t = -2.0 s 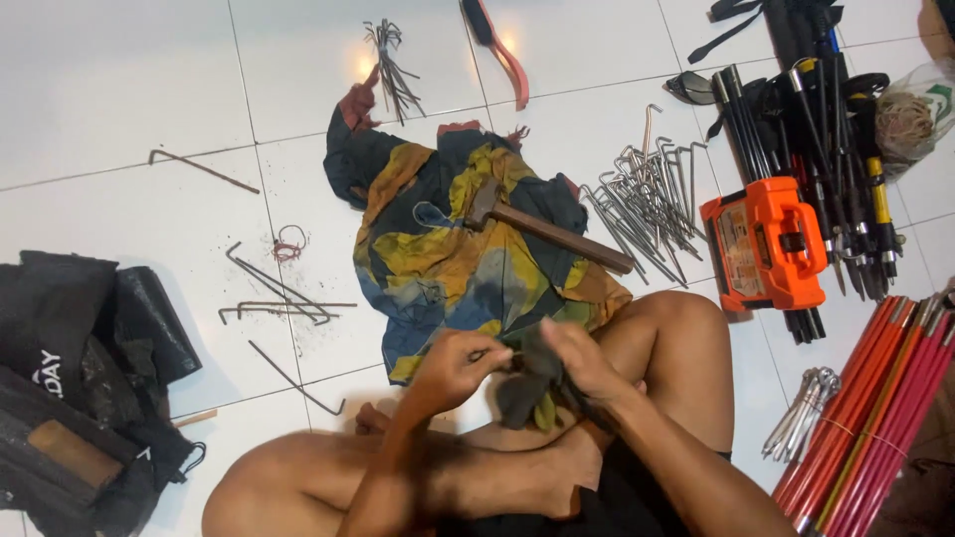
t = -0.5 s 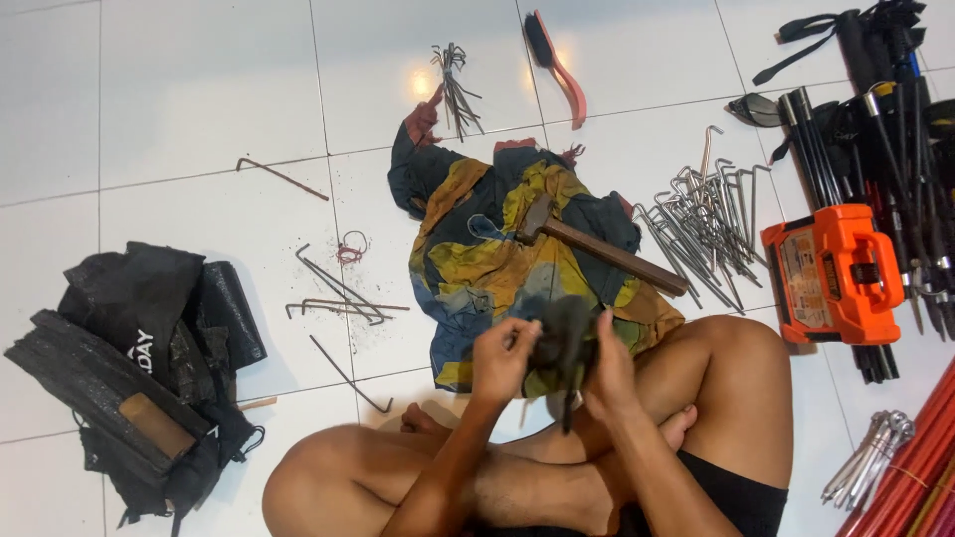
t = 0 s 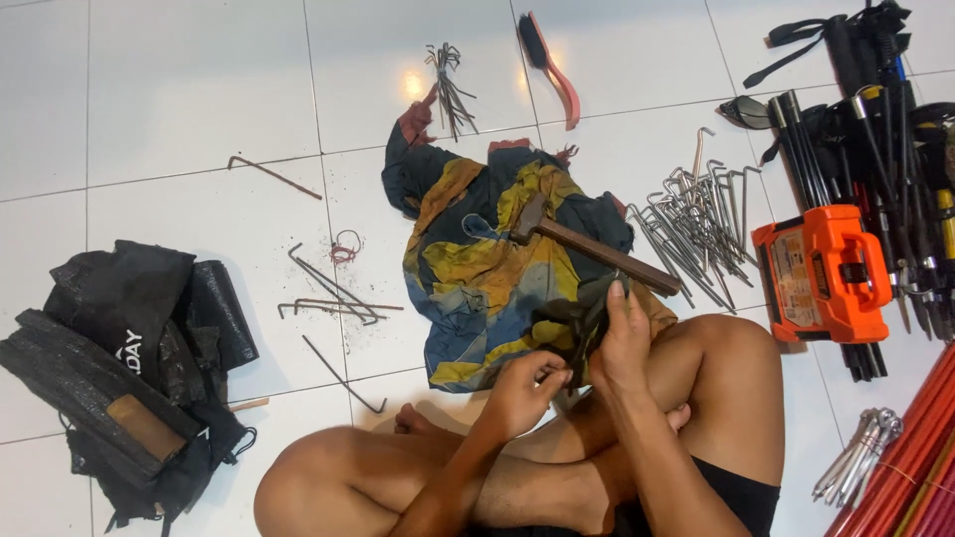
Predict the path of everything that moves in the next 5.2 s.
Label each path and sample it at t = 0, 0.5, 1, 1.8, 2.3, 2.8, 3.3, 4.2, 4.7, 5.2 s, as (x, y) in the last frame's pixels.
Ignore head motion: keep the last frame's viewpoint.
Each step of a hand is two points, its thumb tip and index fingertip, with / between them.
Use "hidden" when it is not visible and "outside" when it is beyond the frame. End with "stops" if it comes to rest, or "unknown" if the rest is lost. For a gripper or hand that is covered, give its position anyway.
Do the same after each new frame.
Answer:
dark green and yellow wiping cloth: (575, 331) (563, 339) (536, 352) (524, 385) (520, 387) (510, 399) (512, 387) (503, 393) (529, 352) (518, 341)
hooked metal tent peg: hidden (583, 299) (543, 320) (503, 318) (489, 325) (463, 325) (445, 313) (452, 305) (436, 296) (514, 327)
left hand: (564, 374)/(567, 367) (554, 353)/(554, 371) (532, 362)/(526, 370) (500, 313)/(517, 320) (478, 304)/(486, 313) (433, 297)/(440, 299) (421, 288)/(436, 291) (438, 289)/(452, 295) (420, 272)/(434, 283) (486, 289)/(485, 299)
right hand: (618, 285)/(607, 275) (569, 289)/(587, 301) (537, 333)/(530, 334) (527, 346)/(524, 367) (513, 356)/(527, 377) (519, 362)/(518, 391) (495, 376)/(493, 366) (492, 363)/(492, 382) (532, 340)/(545, 318) (535, 361)/(531, 376)

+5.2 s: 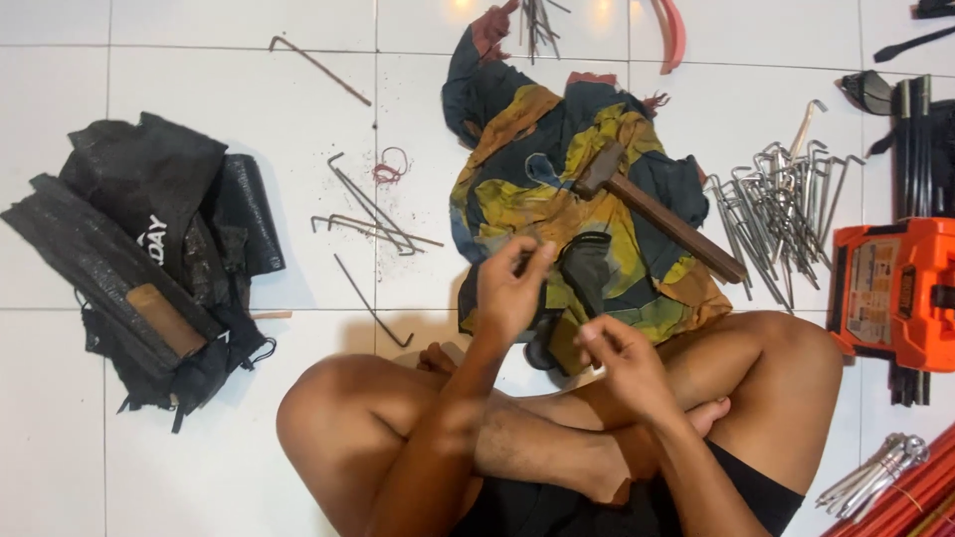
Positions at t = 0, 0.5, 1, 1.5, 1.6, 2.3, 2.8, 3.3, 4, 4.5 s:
dark green and yellow wiping cloth: (570, 303) (570, 303) (570, 303) (570, 303) (570, 303) (579, 314) (599, 322) (595, 328) (583, 306) (600, 293)
hooked metal tent peg: (567, 291) (762, 244) (741, 250) hidden hidden hidden hidden hidden hidden hidden
left hand: (554, 247)/(548, 257) (554, 269)/(543, 270) (524, 270)/(515, 280) (408, 253)/(398, 263) (405, 255)/(393, 263) (485, 301)/(485, 306) (540, 311)/(536, 320) (579, 329)/(565, 332) (610, 277)/(593, 296) (607, 292)/(588, 306)
right hand: (585, 331)/(576, 346) (793, 263)/(775, 269) (785, 252)/(777, 271) (748, 253)/(746, 256) (740, 253)/(738, 259) (565, 296)/(580, 280) (547, 330)/(532, 288) (550, 330)/(559, 307) (561, 289)/(571, 283) (584, 284)/(580, 268)

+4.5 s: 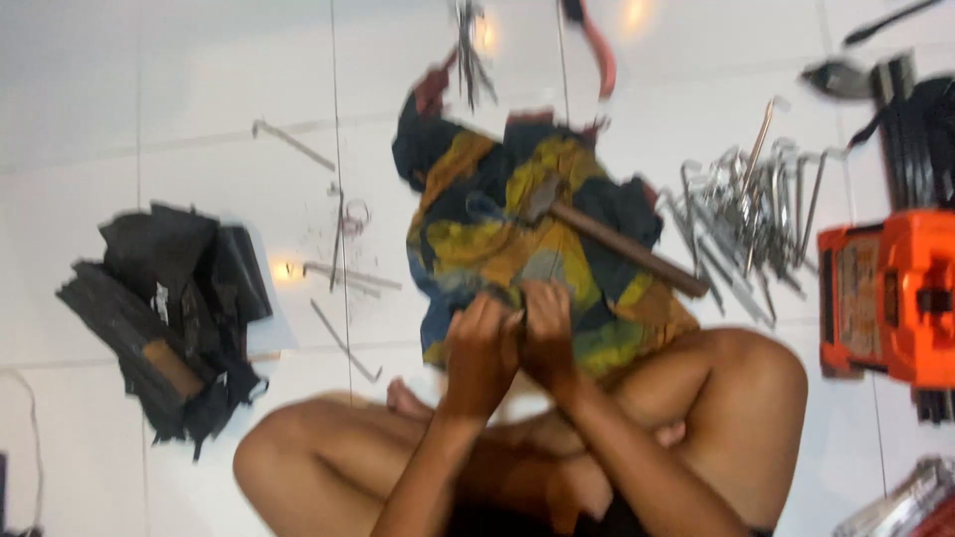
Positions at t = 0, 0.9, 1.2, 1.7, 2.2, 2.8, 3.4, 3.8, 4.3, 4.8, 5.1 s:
dark green and yellow wiping cloth: (510, 316) (515, 367) (530, 361) (528, 364) (604, 295) (582, 297) (622, 343) (636, 339) (633, 330) (619, 325) (596, 320)
hooked metal tent peg: hidden (453, 310) (487, 322) (478, 338) hidden hidden hidden hidden (502, 371) (498, 348) (496, 335)
left hand: (524, 314)/(509, 329) (416, 291)/(427, 295) (487, 320)/(498, 309) (482, 303)/(492, 308) (489, 315)/(500, 316) (537, 332)/(550, 357) (567, 345)/(573, 375) (567, 339)/(581, 353) (553, 365)/(557, 365) (559, 361)/(560, 354) (551, 354)/(556, 367)
right hand: (519, 307)/(515, 292) (524, 336)/(507, 342) (535, 340)/(513, 336) (530, 348)/(515, 332) (619, 311)/(617, 285) (617, 275)/(611, 273) (646, 295)/(618, 315) (672, 283)/(655, 303) (627, 303)/(619, 302) (619, 294)/(606, 299) (595, 307)/(593, 343)

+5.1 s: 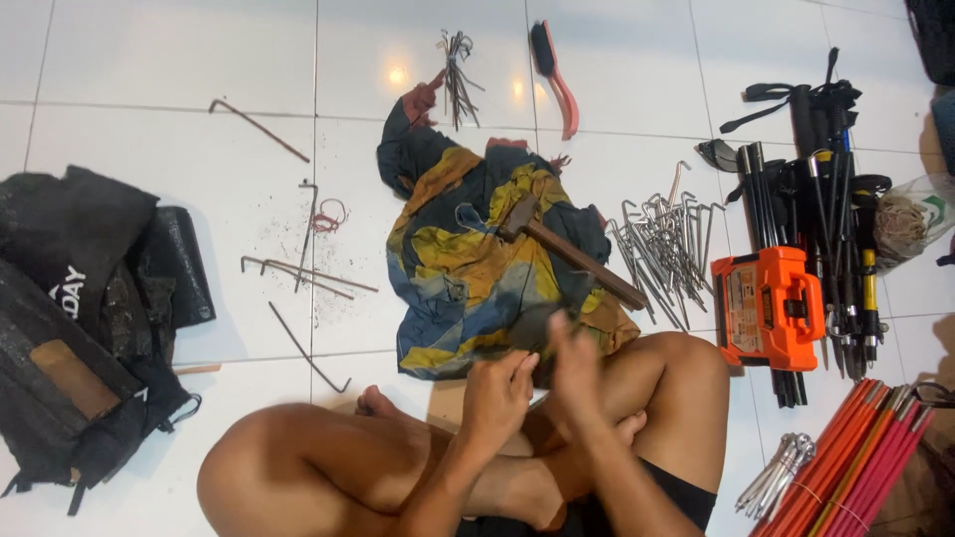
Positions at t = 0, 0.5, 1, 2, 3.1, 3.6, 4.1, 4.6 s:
dark green and yellow wiping cloth: (540, 340) (620, 289) (549, 342) stops
wooden-handled hammer: (567, 252) (567, 252) (567, 252) (562, 254) (536, 293) (534, 286) (553, 281) (559, 271)
hooked metal tent peg: (547, 320) (540, 304) (526, 333) (501, 273) (442, 292) (441, 290) (445, 284) (458, 280)
left hand: (531, 361)/(532, 374) (510, 351)/(511, 371) (499, 342)/(500, 344) (475, 292)/(476, 288) (430, 294)/(410, 301) (430, 295)/(411, 301) (426, 293)/(407, 301) (426, 293)/(421, 295)
right hand: (561, 319)/(554, 355) (642, 265)/(636, 287) (548, 320)/(532, 328) (567, 291)/(579, 270) (527, 317)/(540, 302) (533, 315)/(549, 305) (552, 306)/(566, 297) (557, 297)/(572, 291)

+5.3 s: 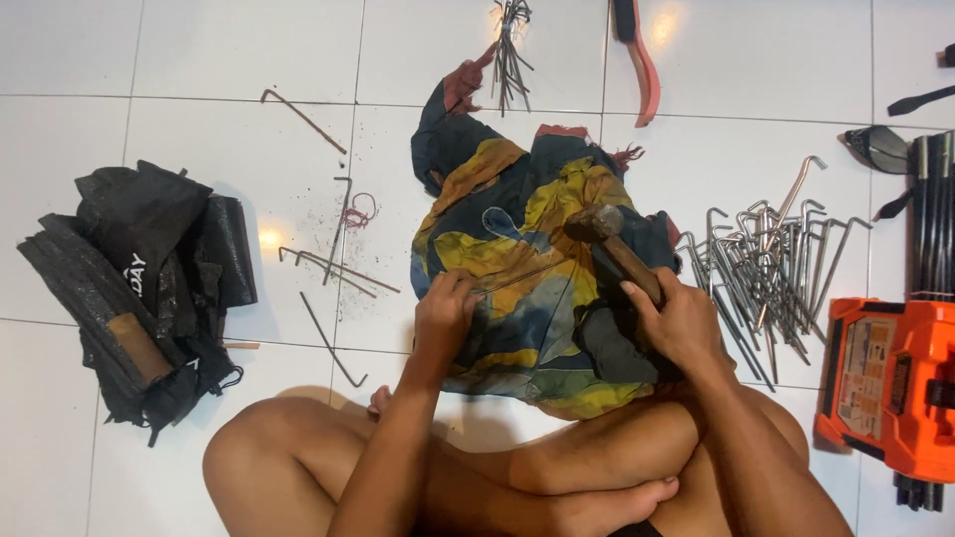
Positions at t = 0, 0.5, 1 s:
wooden-handled hammer: (631, 265) (621, 269) (576, 292)
right hand: (627, 288)/(647, 295) (619, 291)/(636, 288) (583, 316)/(591, 289)

